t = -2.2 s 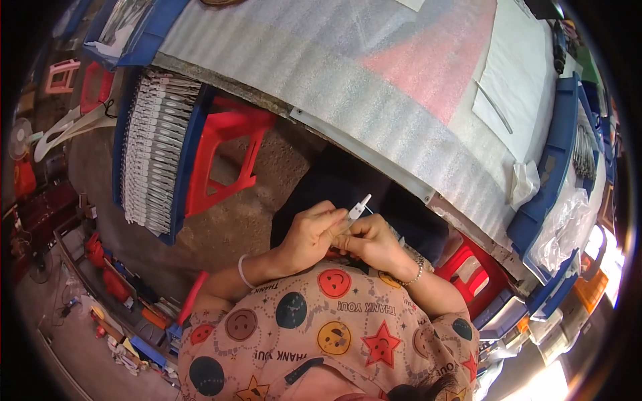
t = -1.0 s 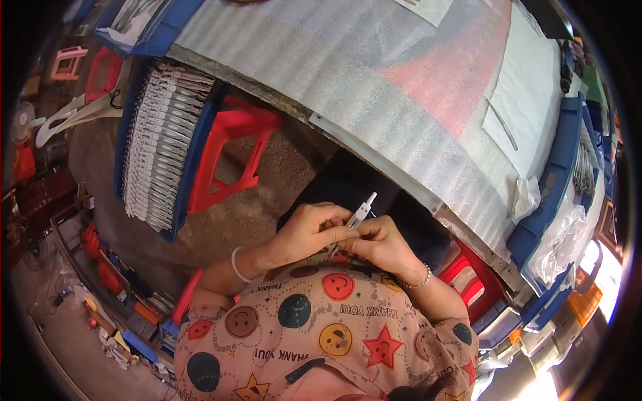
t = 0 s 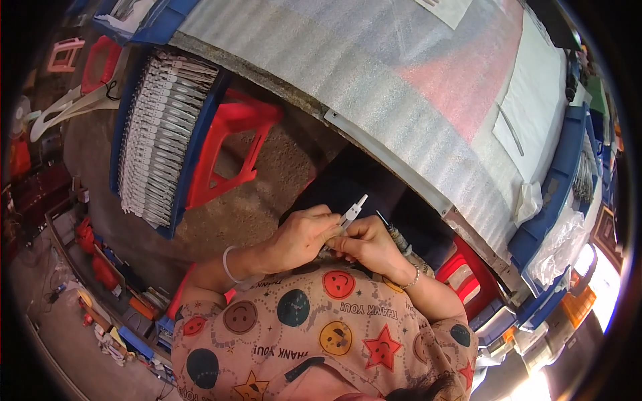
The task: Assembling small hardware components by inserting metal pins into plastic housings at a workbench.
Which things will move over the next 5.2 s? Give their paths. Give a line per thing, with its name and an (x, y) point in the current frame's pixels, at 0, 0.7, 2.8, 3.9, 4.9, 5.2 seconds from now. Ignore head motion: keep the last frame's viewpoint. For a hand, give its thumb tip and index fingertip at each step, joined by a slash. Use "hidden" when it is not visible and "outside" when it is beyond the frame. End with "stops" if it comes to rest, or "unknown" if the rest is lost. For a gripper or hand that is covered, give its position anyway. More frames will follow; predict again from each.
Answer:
metal drawing compass with white head: (345, 221) (344, 226) (357, 208) (352, 205) stops
small screwdriver: (397, 237) (397, 237) (374, 219) (377, 221) (363, 211) (364, 208)
left hand: (336, 229)/(341, 222) (348, 221)/(367, 213) (360, 213)/(356, 214) (357, 212)/(358, 219) (357, 210)/(354, 212) (356, 208)/(354, 210)
right hand: (334, 241)/(333, 249) (336, 240)/(332, 244) (379, 240)/(379, 214) (381, 252)/(385, 221) (378, 244)/(370, 209) (374, 235)/(371, 208)

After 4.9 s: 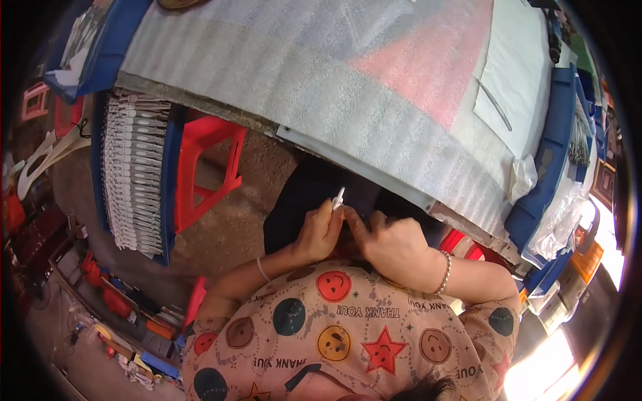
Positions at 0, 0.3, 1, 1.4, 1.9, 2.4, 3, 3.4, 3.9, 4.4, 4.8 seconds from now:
metal drawing compass with white head: (336, 205) (336, 200) (340, 249) (363, 278) (443, 227) (439, 210) (414, 232) (385, 244) (358, 235) (337, 224) (406, 228)
small screwdriver: (347, 209) (348, 204) (384, 236) stops
crumpled white tissue: (522, 177) (522, 177) (520, 174) (462, 220) (386, 244) (393, 239) (442, 236) (398, 231) (385, 246) (406, 225) (424, 219)
left hand: (341, 208)/(339, 210) (340, 206)/(338, 208) (343, 236)/(368, 250) (370, 263)/(388, 278) (450, 212)/(458, 226) (446, 191)/(452, 207) (401, 243)/(406, 227) (368, 257)/(370, 247) (377, 252)/(373, 234) (347, 237)/(339, 214) (396, 252)/(397, 243)
right hand: (367, 242)/(353, 207) (362, 233)/(355, 205) (520, 183)/(525, 162) (462, 248)/(468, 240) (391, 250)/(385, 238) (402, 248)/(394, 233) (453, 231)/(463, 224) (412, 228)/(412, 220) (402, 234)/(399, 224) (413, 240)/(420, 222) (420, 239)/(411, 231)

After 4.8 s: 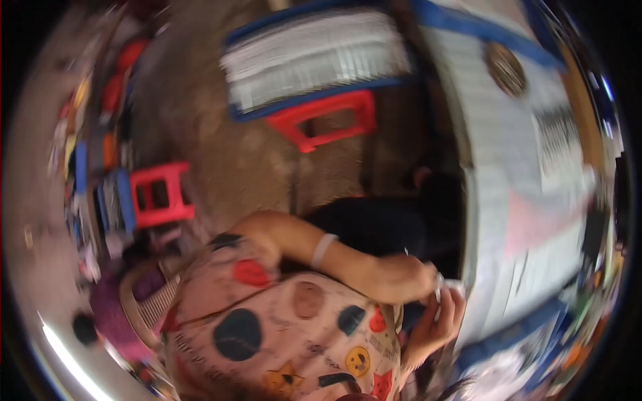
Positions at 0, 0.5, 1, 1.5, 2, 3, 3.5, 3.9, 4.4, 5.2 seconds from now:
metal drawing compass with white head: (438, 285) hidden hidden hidden (420, 290) (411, 289) (420, 291) (426, 273) (425, 262) (396, 209)
crumpled white tissue: (451, 289) (448, 289) (444, 290) (440, 291) (446, 293) (444, 292) (450, 288) (505, 321) stops
left hand: (418, 294)/(421, 290) (506, 302)/(500, 294) (491, 310)/(484, 301) (435, 293)/(441, 289) (418, 289)/(418, 286) (410, 289)/(407, 301) (416, 292)/(414, 303) (428, 266)/(428, 284) (416, 262)/(425, 259) (371, 248)/(412, 218)
right hand: (439, 298)/(444, 287) (512, 247)/(519, 231) (529, 246)/(532, 233) (457, 307)/(464, 296) (442, 308)/(457, 299) (446, 310)/(457, 304) (442, 310)/(458, 300) (493, 338)/(512, 331) (425, 293)/(437, 277) (379, 244)/(379, 235)

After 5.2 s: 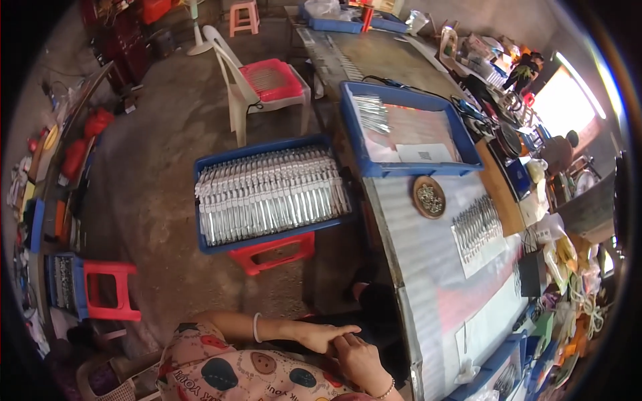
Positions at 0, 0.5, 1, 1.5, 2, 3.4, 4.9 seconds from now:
metal drawing compass with white head: (349, 324) (330, 303) (330, 234) (315, 155) hidden hidden hidden
small screwdriver: hidden hidden hidden hidden hidden (338, 374) (352, 359)
left hand: (332, 355)/(361, 327) (328, 302)/(336, 264) (327, 225)/(332, 227) (327, 148)/(322, 151) (324, 155)/(316, 155) (370, 325)/(370, 304) (455, 266)/(459, 263)
right hand: (340, 351)/(338, 345) (349, 318)/(346, 308) (338, 250)/(344, 237) (328, 334)/(328, 321) (332, 334)/(332, 323) (339, 371)/(350, 364) (341, 362)/(342, 353)

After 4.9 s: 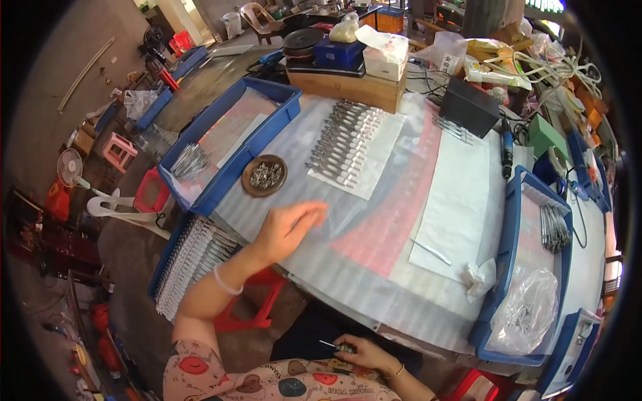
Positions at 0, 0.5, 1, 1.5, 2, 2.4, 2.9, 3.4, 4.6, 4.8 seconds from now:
small screwdriver: (344, 348) (344, 349) (344, 351) (354, 346) (363, 356) (344, 340) (358, 357) (345, 351) (342, 346) (339, 342)
metal drawing compass with white head: hidden (340, 119) (344, 135) (320, 345) (321, 353) (320, 362) (326, 343) (329, 340) stops
left hand: (314, 216)/(321, 207) (342, 132)/(347, 130) (339, 143)/(341, 134) (317, 346)/(325, 343) (324, 355)/(333, 360) (324, 362)/(332, 373) (330, 344)/(338, 351) (331, 342)/(339, 350) (335, 344)/(332, 346) (336, 342)/(333, 345)
right hand: (337, 356)/(336, 347) (338, 355)/(333, 348) (338, 357)/(333, 349) (349, 352)/(352, 341) (352, 359)/(355, 349) (336, 348)/(334, 339) (359, 370)/(354, 348) (354, 366)/(346, 348) (346, 357)/(345, 342) (347, 363)/(344, 341)

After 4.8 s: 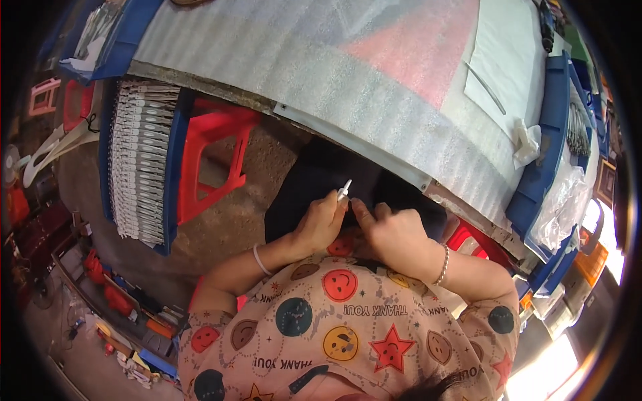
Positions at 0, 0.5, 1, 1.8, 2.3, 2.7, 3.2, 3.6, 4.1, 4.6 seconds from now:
small screwdriver: (353, 203) (352, 199) (367, 212) (362, 210) (360, 209) (353, 199) (350, 197) (355, 201) (363, 211) (370, 209)
right hand: (367, 233)/(360, 201) (360, 231)/(357, 200) (376, 234)/(371, 210) (374, 225)/(368, 204) (366, 219)/(365, 204) (369, 239)/(361, 204) (358, 232)/(360, 199) (361, 218)/(361, 198) (375, 238)/(368, 213) (377, 223)/(370, 202)

